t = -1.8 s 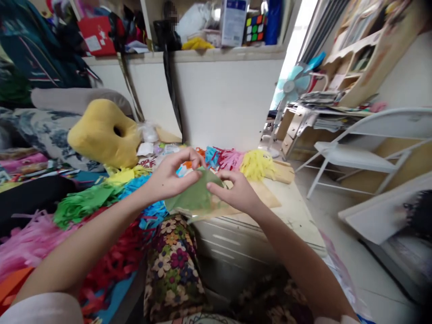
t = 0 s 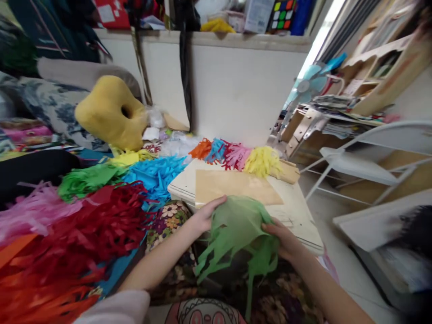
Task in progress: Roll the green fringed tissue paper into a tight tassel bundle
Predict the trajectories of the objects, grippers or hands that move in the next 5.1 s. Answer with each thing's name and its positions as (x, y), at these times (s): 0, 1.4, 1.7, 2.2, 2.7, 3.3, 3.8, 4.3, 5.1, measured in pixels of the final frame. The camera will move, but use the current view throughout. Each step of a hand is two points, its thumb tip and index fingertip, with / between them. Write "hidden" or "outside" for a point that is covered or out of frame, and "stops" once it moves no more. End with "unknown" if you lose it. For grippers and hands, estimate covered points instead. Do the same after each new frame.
green fringed tissue paper: (238, 229) (248, 191) (247, 185) (239, 196) (236, 197) (237, 200) stops
left hand: (230, 197)/(235, 205) (209, 187)/(212, 168) (238, 211)/(240, 196) (230, 212)/(231, 212) (233, 189)/(226, 195) (234, 189)/(226, 196) (228, 189)/(223, 195) (228, 190)/(222, 195) (227, 188)/(225, 190)
right hand: (258, 227)/(252, 223) (309, 213)/(310, 212) (268, 199)/(269, 193) (239, 221)/(236, 213) (243, 201)/(243, 202) (244, 199)/(244, 199) (251, 196)/(256, 204) stops

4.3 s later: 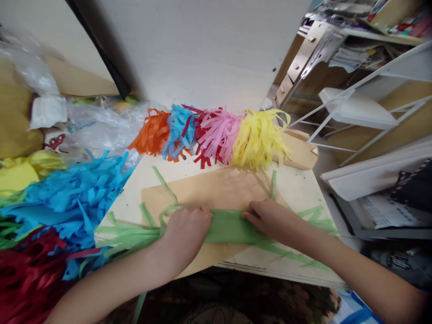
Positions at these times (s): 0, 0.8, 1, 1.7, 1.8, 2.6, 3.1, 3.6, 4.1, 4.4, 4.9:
green fringed tissue paper: (226, 226) (226, 225) (230, 226) (226, 225) (230, 223) (236, 229) (238, 231) (231, 233) (239, 234) (229, 235) (226, 241)
left hand: (206, 214)/(199, 220) (204, 212)/(202, 211) (215, 210)/(216, 211) (213, 232)/(208, 219) (212, 237)/(208, 223) (211, 237)/(207, 225) (211, 238)/(209, 225) (211, 237)/(209, 225) (237, 257)/(243, 232) (216, 260)/(217, 242) (217, 269)/(213, 261)
right hand: (245, 212)/(253, 220) (243, 211)/(253, 217) (245, 205)/(247, 201) (242, 222)/(248, 213) (250, 223)/(254, 214) (265, 246)/(271, 227) (301, 266)/(292, 254) (217, 272)/(228, 229) (221, 276)/(240, 225) (225, 265)/(232, 231) (228, 262)/(228, 262)

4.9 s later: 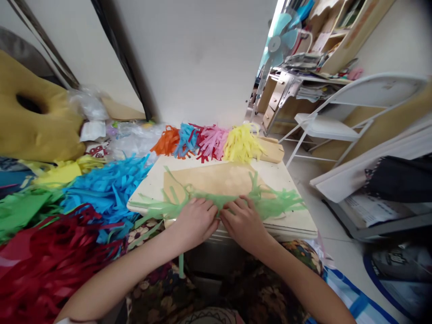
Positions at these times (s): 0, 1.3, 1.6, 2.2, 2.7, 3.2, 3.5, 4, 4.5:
green fringed tissue paper: (221, 202) (228, 201) (227, 201) (227, 201) (227, 198) (232, 201) (230, 204) (227, 210) (226, 212)
left hand: (215, 218)/(213, 217) (213, 197)/(206, 204) (210, 196)/(205, 204) (210, 194)/(205, 204) (216, 193)/(217, 197) (220, 205)/(228, 202) (228, 213)/(222, 215) (223, 218)/(221, 221) (221, 214)/(220, 217)
right hand: (223, 214)/(224, 218) (239, 202)/(247, 205) (241, 199)/(248, 205) (241, 201)/(246, 205) (220, 209)/(222, 197) (231, 224)/(232, 202) (235, 214)/(232, 207) (231, 219)/(229, 222) (232, 215)/(230, 220)

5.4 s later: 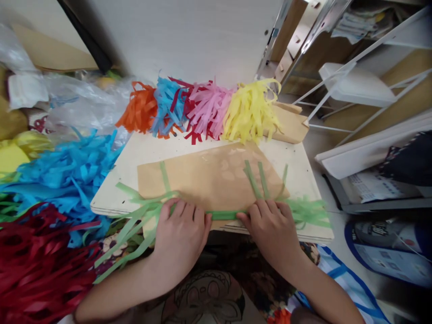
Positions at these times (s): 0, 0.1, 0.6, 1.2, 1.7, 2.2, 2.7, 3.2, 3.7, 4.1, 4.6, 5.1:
left hand: (208, 211)/(199, 220) (207, 211)/(197, 219) (207, 208)/(196, 213) (206, 228)/(215, 217) (219, 219)/(213, 223) (220, 221)/(212, 225) (208, 217)/(206, 222) (209, 214)/(203, 220) (206, 212)/(200, 220) (205, 209)/(198, 219) (208, 207)/(197, 216) (201, 223)/(213, 213)
right hand: (241, 208)/(252, 218) (240, 208)/(252, 218) (241, 207)/(252, 219) (228, 232)/(222, 209) (237, 227)/(235, 214) (227, 221)/(228, 225) (236, 220)/(238, 227) (245, 222)/(248, 227) (234, 217)/(237, 222) (243, 219)/(247, 227) (243, 217)/(247, 222) (245, 251)/(236, 222)

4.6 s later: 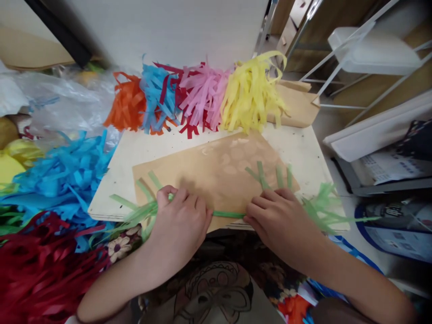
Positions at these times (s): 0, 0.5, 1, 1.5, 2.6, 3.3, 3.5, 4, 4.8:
green fringed tissue paper: (228, 214) (229, 218) (225, 218) (229, 215) hidden hidden hidden outside outside
left hand: (210, 206)/(199, 216) (203, 224)/(215, 212) (207, 220)/(212, 218) (212, 221)/(209, 222) unknown
right hand: (249, 214)/(253, 219) (252, 252)/(241, 220) (245, 241)/(225, 211) (248, 228)/(243, 213) outside unknown

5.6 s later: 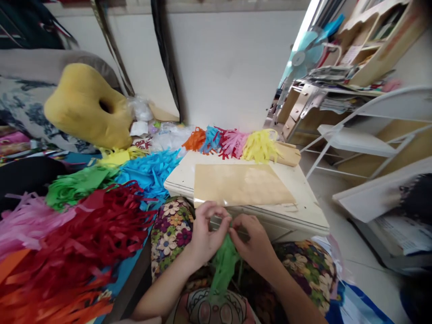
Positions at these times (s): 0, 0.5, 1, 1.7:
green fringed tissue paper: (225, 257) (219, 224) (221, 211) (232, 206)
left hand: (228, 219)/(216, 201) (216, 201)/(208, 192) (194, 156)/(195, 156) (180, 144)/(178, 144)
right hand: (233, 227)/(234, 233) (219, 205)/(217, 208) (227, 197)/(224, 199) (241, 202)/(237, 198)

